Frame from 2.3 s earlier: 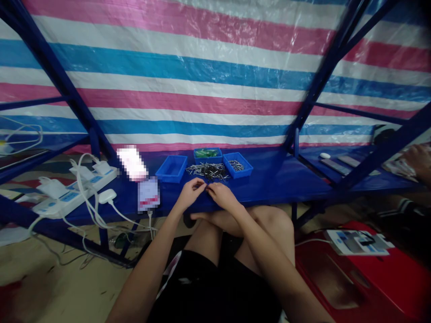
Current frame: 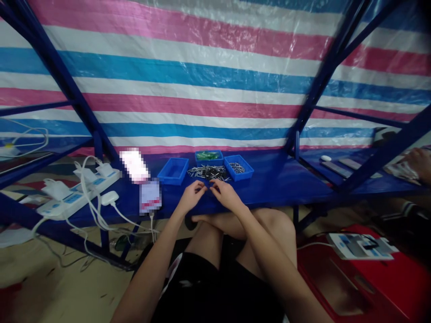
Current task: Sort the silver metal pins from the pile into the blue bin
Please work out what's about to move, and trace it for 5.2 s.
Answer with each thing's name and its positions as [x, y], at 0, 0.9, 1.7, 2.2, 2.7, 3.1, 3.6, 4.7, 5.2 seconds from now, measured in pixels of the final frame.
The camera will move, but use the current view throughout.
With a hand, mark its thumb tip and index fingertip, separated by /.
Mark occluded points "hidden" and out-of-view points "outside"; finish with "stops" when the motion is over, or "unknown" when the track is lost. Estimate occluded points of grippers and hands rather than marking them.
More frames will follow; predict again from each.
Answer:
left hand: [206, 188]/[206, 187] [203, 184]/[204, 190] [203, 178]/[204, 178] [203, 180]/[204, 179] [208, 184]/[208, 182] [207, 184]/[207, 184] [210, 187]/[209, 186] [141, 173]/[139, 165] [135, 174]/[128, 173]
right hand: [212, 188]/[209, 183] [209, 191]/[210, 191] [214, 191]/[212, 184] [210, 189]/[210, 186] [216, 183]/[214, 186] [212, 190]/[214, 190] [212, 185]/[210, 186] [237, 163]/[239, 162] [216, 179]/[214, 175]

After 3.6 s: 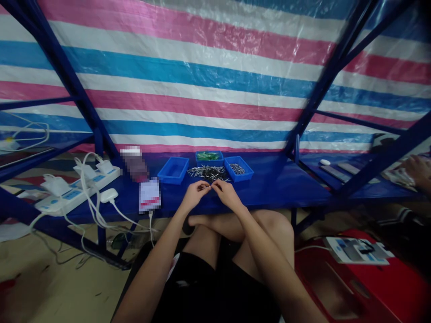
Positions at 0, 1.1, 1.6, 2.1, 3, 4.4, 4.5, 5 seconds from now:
left hand: [210, 187]/[210, 186] [142, 171]/[140, 163] [135, 172]/[129, 171] [129, 168]/[122, 166] [206, 188]/[209, 186] [208, 186]/[209, 187] stops
right hand: [213, 185]/[210, 187] [238, 164]/[240, 164] [216, 180]/[215, 175] [215, 183]/[214, 181] [217, 180]/[217, 180] [213, 184]/[211, 182] [213, 185]/[211, 184] [213, 187]/[213, 187]

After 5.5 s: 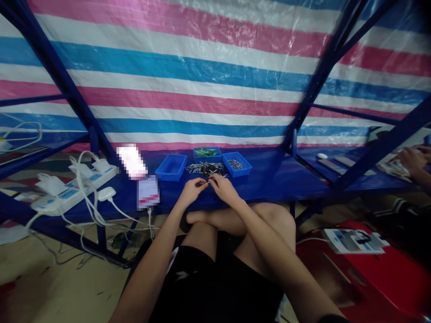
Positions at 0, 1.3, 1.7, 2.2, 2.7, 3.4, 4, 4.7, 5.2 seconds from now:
left hand: [208, 184]/[208, 184] [208, 184]/[207, 184] [207, 182]/[206, 182] [206, 182]/[206, 182] [204, 181]/[207, 184] [201, 180]/[203, 179] [195, 172]/[194, 172] [202, 183]/[205, 183] [204, 184]/[208, 183]
right hand: [210, 180]/[209, 179] [210, 181]/[208, 181] [211, 180]/[209, 175] [212, 181]/[210, 181] [213, 181]/[210, 178] [214, 180]/[212, 170] [210, 189]/[208, 185] stops

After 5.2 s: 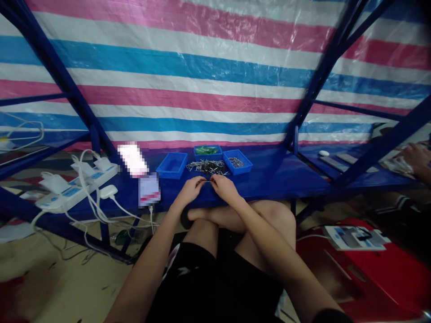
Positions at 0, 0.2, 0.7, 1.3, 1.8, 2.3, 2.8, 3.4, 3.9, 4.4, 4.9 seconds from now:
silver metal pin: [208, 181] [209, 182] [207, 179] [207, 182] [208, 181] [222, 168] hidden hidden hidden hidden hidden
silver metal pin: hidden hidden hidden hidden hidden hidden hidden [197, 163] [207, 179] stops
left hand: [205, 183]/[208, 182] [206, 183]/[208, 182] [205, 180]/[205, 180] [206, 182]/[206, 182] [205, 181]/[207, 183] [200, 176]/[200, 174] [202, 172]/[204, 170] [197, 169]/[198, 160] [205, 181]/[209, 174] [210, 184]/[209, 181] [206, 179]/[205, 178]
right hand: [212, 183]/[211, 182] [212, 182]/[211, 183] [211, 179]/[210, 179] [209, 183]/[207, 177] [211, 181]/[211, 183] [221, 170]/[221, 164] [212, 185]/[210, 179] [211, 184]/[210, 179] [211, 182]/[210, 180] [212, 181]/[211, 181] [208, 184]/[206, 182]

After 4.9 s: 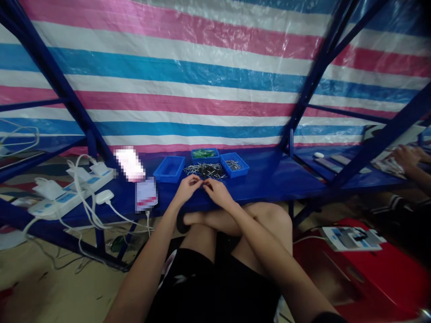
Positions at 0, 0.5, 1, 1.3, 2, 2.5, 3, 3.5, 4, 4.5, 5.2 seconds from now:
silver metal pin: hidden hidden hidden hidden hidden hidden hidden hidden [197, 176] [206, 183] [204, 181]
left hand: [203, 182]/[203, 181] [205, 183]/[205, 182] [205, 184]/[205, 183] [204, 182]/[205, 182] [203, 181]/[204, 182] [201, 179]/[201, 185] [197, 178]/[199, 177] [192, 174]/[191, 174] [197, 178]/[198, 179] [205, 185]/[206, 184] [204, 184]/[204, 184]
right hand: [205, 186]/[204, 184] [210, 181]/[208, 182] [210, 180]/[207, 177] [207, 186]/[205, 186] [211, 180]/[211, 182] [210, 182]/[209, 179] [220, 172]/[224, 164] [208, 188]/[206, 182] [211, 179]/[209, 177] [210, 183]/[208, 184] [207, 182]/[205, 177]

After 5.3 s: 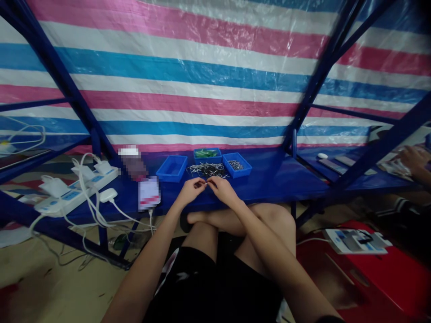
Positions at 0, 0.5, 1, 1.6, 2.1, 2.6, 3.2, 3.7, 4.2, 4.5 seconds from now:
silver metal pin: [206, 182] [207, 181] [205, 186] [203, 190] [204, 184] [213, 172] [214, 174] [214, 177] [215, 174] [216, 179]
left hand: [207, 185]/[207, 185] [207, 185]/[206, 185] [163, 172]/[162, 164] [134, 171]/[133, 169] [137, 167]/[132, 158] [210, 171]/[211, 168] [214, 178]/[214, 177] [215, 180]/[215, 178] stops
right hand: [209, 183]/[206, 182] [209, 182]/[206, 175] [209, 185]/[206, 185] [207, 191]/[204, 190] [209, 186]/[206, 185] [217, 175]/[214, 174] [217, 175]/[215, 171] [217, 178]/[214, 178] [220, 176]/[217, 172] [220, 181]/[217, 180]

